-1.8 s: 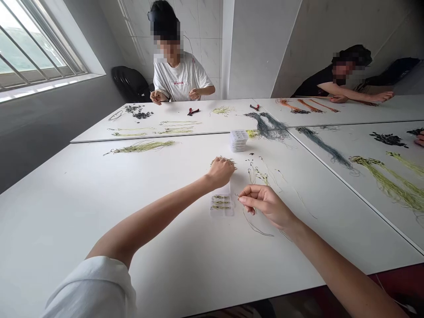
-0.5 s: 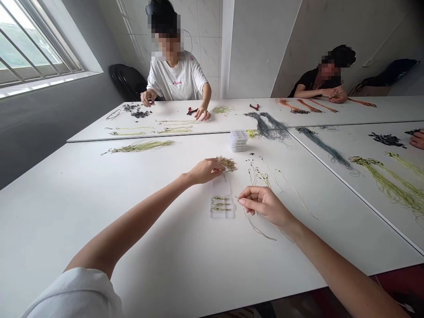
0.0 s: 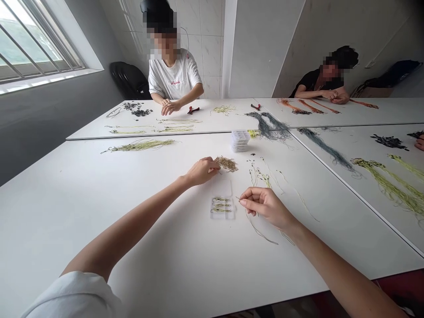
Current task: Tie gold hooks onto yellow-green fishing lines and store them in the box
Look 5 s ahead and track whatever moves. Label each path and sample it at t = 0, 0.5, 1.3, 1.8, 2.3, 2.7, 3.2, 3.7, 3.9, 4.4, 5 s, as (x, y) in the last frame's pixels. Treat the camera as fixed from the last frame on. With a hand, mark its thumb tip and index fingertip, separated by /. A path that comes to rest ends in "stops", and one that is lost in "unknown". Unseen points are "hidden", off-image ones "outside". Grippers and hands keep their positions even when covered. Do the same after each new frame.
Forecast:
small gold hook: (219, 167) (216, 167) (231, 201) (233, 204) (234, 205) (235, 205) (233, 204) (233, 207) (234, 206) (234, 207) (231, 205)
left hand: (217, 170)/(220, 172) (219, 170)/(218, 175) (230, 202)/(229, 210) (233, 207)/(234, 207) (235, 209)/(237, 206) (232, 206)/(232, 210) (228, 205)/(230, 206) (228, 206)/(230, 208) (228, 207)/(230, 207) (229, 208)/(231, 210) (225, 202)/(227, 208)
right hand: (242, 202)/(242, 204) (242, 199)/(243, 202) (239, 203)/(238, 205) (238, 204)/(237, 208) (237, 206)/(237, 209) (236, 210)/(236, 209) (237, 208)/(236, 213) (237, 209)/(237, 217) (239, 207)/(238, 214) (239, 211)/(242, 215) (241, 208)/(242, 212)

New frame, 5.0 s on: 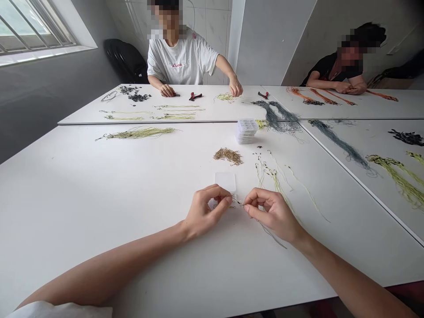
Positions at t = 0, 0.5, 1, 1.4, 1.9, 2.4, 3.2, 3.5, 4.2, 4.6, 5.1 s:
yellow-green fishing line: (261, 223) (253, 214) (254, 215) (254, 216) (261, 224) (257, 223) (255, 217) (256, 217) (254, 219) (250, 221) (245, 227)
small gold hook: (236, 202) (239, 207) (240, 209) (240, 208) (241, 208) (240, 213) (240, 214) (238, 204) (243, 216) (241, 210) (246, 221)
left hand: (230, 198)/(231, 206) (236, 210)/(244, 211) (238, 210)/(243, 214) (236, 210)/(241, 214) (238, 210)/(241, 215) (237, 215)/(239, 221) (236, 215)/(238, 221) (235, 207)/(234, 216) (241, 218)/(238, 227) (241, 214)/(240, 225) (244, 225)/(240, 238)

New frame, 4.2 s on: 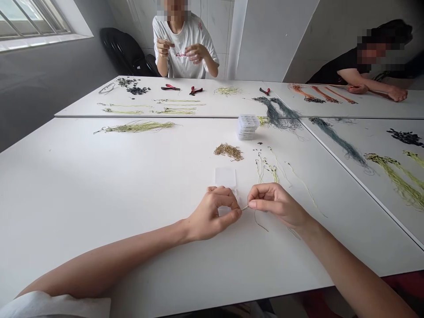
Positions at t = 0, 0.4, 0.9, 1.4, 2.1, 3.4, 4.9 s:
yellow-green fishing line: (254, 212) (250, 215) (245, 219) (245, 210) (244, 211) (241, 208) (243, 195)
left hand: (241, 211)/(238, 220) (242, 207)/(241, 218) (245, 217)/(240, 229) (243, 210)/(244, 217) (237, 212)/(246, 211) (237, 211)/(248, 209) (243, 196)/(250, 207)
right hand: (251, 204)/(254, 208) (249, 205)/(250, 208) (248, 208)/(248, 212) (251, 209)/(246, 211) (246, 214)/(248, 218) (241, 212)/(239, 214) (243, 200)/(237, 198)

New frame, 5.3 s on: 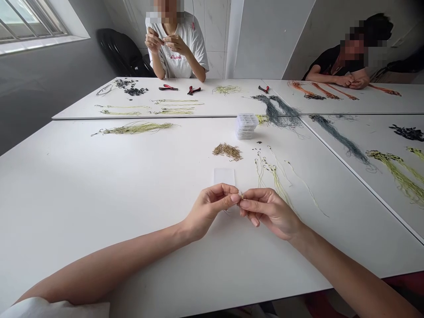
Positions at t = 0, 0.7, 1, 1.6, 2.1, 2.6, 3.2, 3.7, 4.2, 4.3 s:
yellow-green fishing line: (241, 196) (245, 192) (245, 192) (254, 188) (256, 184) (239, 201) (243, 200) (239, 199) (244, 196) (241, 197)
small gold hook: (240, 194) (246, 189) (246, 189) (258, 178) (258, 179) (239, 198) (243, 192) (239, 196) (244, 188) (240, 191)
left hand: (239, 198)/(242, 201) (243, 202)/(251, 208) (243, 202)/(249, 211) (246, 208)/(246, 220) (239, 193)/(235, 209) (239, 197)/(239, 211) (230, 187)/(235, 201) (236, 193)/(234, 204) (233, 196)/(236, 198) (235, 195)/(238, 200)
right hand: (242, 203)/(239, 206) (246, 196)/(247, 203) (244, 196)/(244, 203) (257, 183)/(256, 184) (258, 184)/(259, 186) (240, 208)/(237, 209) (244, 200)/(242, 201) (240, 205)/(241, 209) (245, 196)/(243, 198) (242, 198)/(243, 205)

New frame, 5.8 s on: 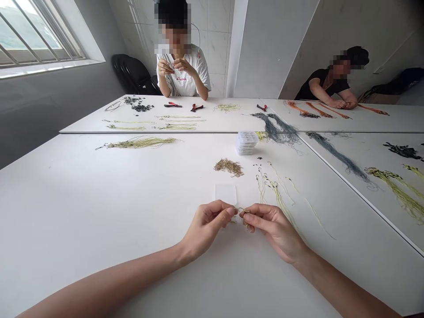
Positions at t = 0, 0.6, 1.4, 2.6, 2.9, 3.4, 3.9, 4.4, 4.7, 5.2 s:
yellow-green fishing line: (240, 213) (240, 211) (241, 218) (245, 220) (246, 220) (248, 217) (249, 213) (248, 214) (247, 212) (244, 224)
small gold hook: (241, 212) (242, 211) (240, 214) (246, 214) (247, 211) (250, 208) (250, 206) (249, 206) (248, 206) (242, 214)
left hand: (234, 208)/(235, 221) (234, 218)/(232, 228) (234, 214)/(241, 223) (239, 225)/(235, 237) (242, 230)/(236, 243) (240, 229)/(236, 243) (237, 222)/(233, 235) (233, 213)/(229, 228) (236, 216)/(233, 229) (233, 210)/(238, 221)
right hand: (246, 216)/(243, 219) (246, 214)/(243, 219) (245, 215)/(242, 220) (249, 210)/(247, 214) (249, 210)/(248, 214) (252, 208)/(254, 213) (253, 206)/(252, 213) (253, 208)/(251, 216) (251, 207)/(248, 214) (245, 217)/(244, 226)

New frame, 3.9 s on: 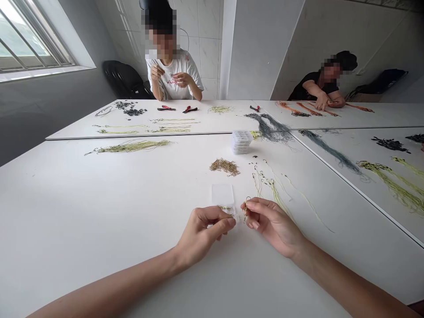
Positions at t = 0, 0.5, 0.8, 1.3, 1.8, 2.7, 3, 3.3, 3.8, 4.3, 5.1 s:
yellow-green fishing line: (245, 211) (244, 212) (244, 211) (241, 223) (241, 222) (241, 221) (242, 217) (240, 217) (239, 225) (244, 218) (246, 218)
small gold hook: (246, 203) (245, 204) (244, 204) (238, 212) (238, 217) (240, 217) (244, 211) (240, 216) (239, 223) (244, 206) (247, 202)
left hand: (234, 221)/(230, 235) (229, 212)/(225, 228) (232, 214)/(229, 229) (229, 208)/(235, 220) (236, 221)/(234, 232) (239, 226)/(241, 230) (240, 228)/(242, 234) (238, 219)/(243, 224) (238, 219)/(238, 219) (240, 217)/(255, 229) (245, 231)/(247, 242)
right hand: (249, 203)/(249, 211) (249, 206)/(248, 214) (247, 205)/(245, 212) (242, 215)/(240, 225) (242, 218)/(239, 224) (245, 217)/(242, 217) (249, 211)/(246, 210) (246, 217)/(244, 216) (241, 230)/(239, 228) (247, 214)/(247, 215) (251, 208)/(252, 212)

